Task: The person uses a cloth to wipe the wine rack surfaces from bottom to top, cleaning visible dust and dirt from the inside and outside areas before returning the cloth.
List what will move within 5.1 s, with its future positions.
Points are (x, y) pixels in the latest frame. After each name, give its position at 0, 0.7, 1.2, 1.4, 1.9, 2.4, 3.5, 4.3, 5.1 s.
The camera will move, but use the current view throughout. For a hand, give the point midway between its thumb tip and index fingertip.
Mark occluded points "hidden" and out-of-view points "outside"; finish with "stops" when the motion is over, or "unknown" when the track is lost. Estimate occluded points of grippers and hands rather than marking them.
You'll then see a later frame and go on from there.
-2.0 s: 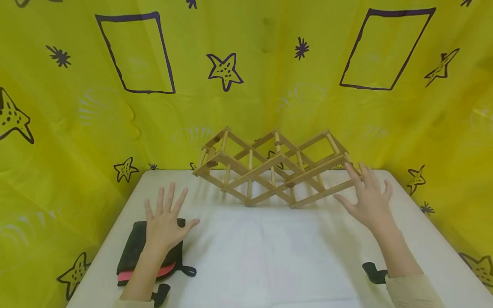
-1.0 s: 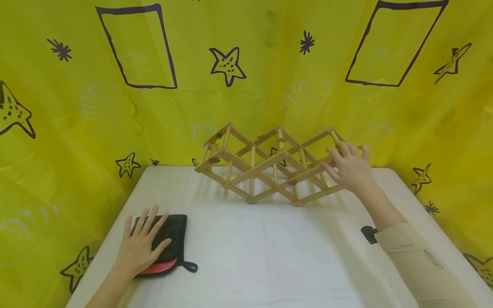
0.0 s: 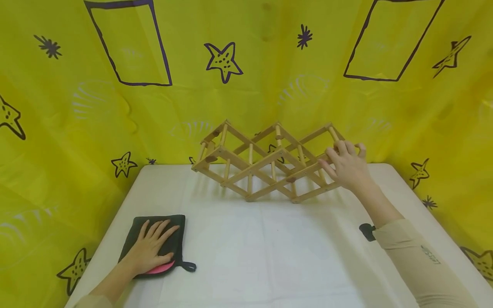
black and pink cloth: (153, 245) (152, 244) (155, 242) (162, 233) (180, 201) (195, 179) (206, 167) (202, 170) (201, 174)
left hand: (178, 241) (178, 237) (181, 232) (186, 220) (201, 194) (216, 175) (224, 162) (220, 166) (216, 166)

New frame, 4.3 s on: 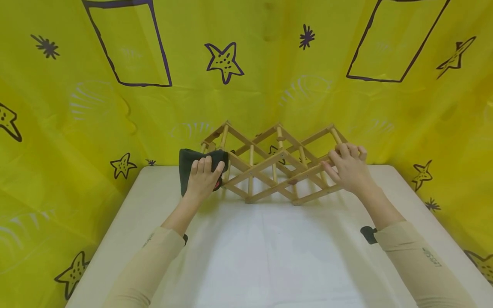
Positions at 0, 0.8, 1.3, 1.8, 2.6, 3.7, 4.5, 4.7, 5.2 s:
black and pink cloth: (203, 172) (202, 176) (199, 180) (203, 176) (184, 184) (195, 155) (202, 155) (200, 155) (198, 155)
wooden lattice wine rack: (275, 165) (274, 165) (274, 165) (274, 165) (274, 165) (275, 177) stops
left hand: (221, 168) (217, 168) (212, 169) (217, 166) (197, 173) (209, 151) (216, 151) (218, 151) (218, 148)
right hand: (332, 163) (331, 163) (331, 163) (331, 163) (331, 163) (338, 173) stops

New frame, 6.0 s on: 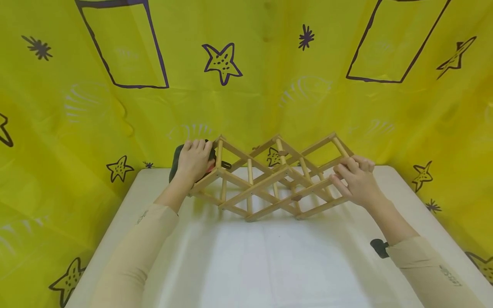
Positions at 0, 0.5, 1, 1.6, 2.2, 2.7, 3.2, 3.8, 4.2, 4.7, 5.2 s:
left hand: (215, 153) (215, 155) (216, 159) (215, 158) (213, 158) (217, 159) (211, 155) (216, 158) (210, 154) (201, 148) (216, 160)

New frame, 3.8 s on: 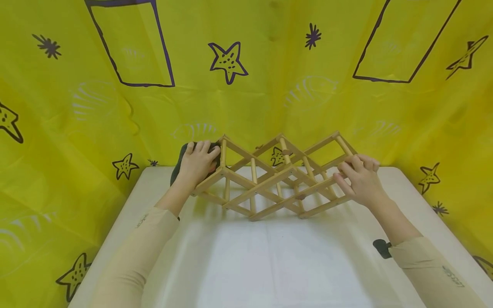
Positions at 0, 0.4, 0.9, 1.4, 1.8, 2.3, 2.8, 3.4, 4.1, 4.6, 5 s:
black and pink cloth: (195, 163) (196, 161) (191, 164) (194, 164) (194, 162) (190, 163) (158, 169) (171, 205) (237, 219) (261, 217) (274, 213)
wooden lattice wine rack: (279, 177) (279, 178) (279, 177) (279, 178) (279, 178) (279, 178) (280, 178) (278, 178) (269, 178) stops
left hand: (220, 157) (214, 153) (206, 147) (221, 159) (213, 153) (206, 149) (169, 150) (186, 192) (255, 217) (287, 219) (300, 210)
right hand: (342, 173) (342, 174) (342, 174) (342, 173) (342, 174) (342, 173) (342, 175) (340, 175) (329, 176) stops

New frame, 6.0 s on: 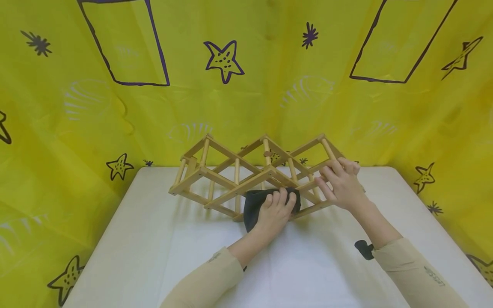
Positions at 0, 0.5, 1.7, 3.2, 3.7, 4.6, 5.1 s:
black and pink cloth: (270, 210) (270, 211) (274, 210) (277, 212) (262, 218) (259, 221) (260, 215)
left hand: (295, 201) (294, 199) (298, 197) (302, 198) (287, 204) (282, 208) (279, 201)

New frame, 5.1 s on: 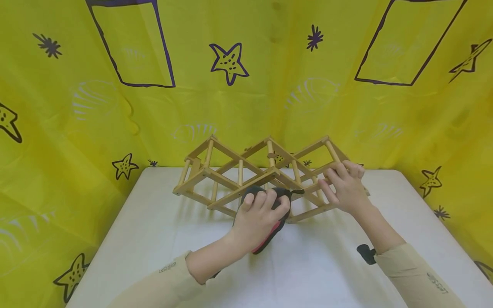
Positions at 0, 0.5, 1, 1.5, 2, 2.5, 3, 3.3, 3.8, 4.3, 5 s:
black and pink cloth: (263, 216) (247, 185) (249, 169) (250, 167) (248, 169) (246, 170) (244, 170) (245, 168) (245, 166) stops
left hand: (283, 202) (268, 172) (270, 157) (278, 153) (279, 153) (276, 156) (276, 157) (278, 157) (270, 149) stops

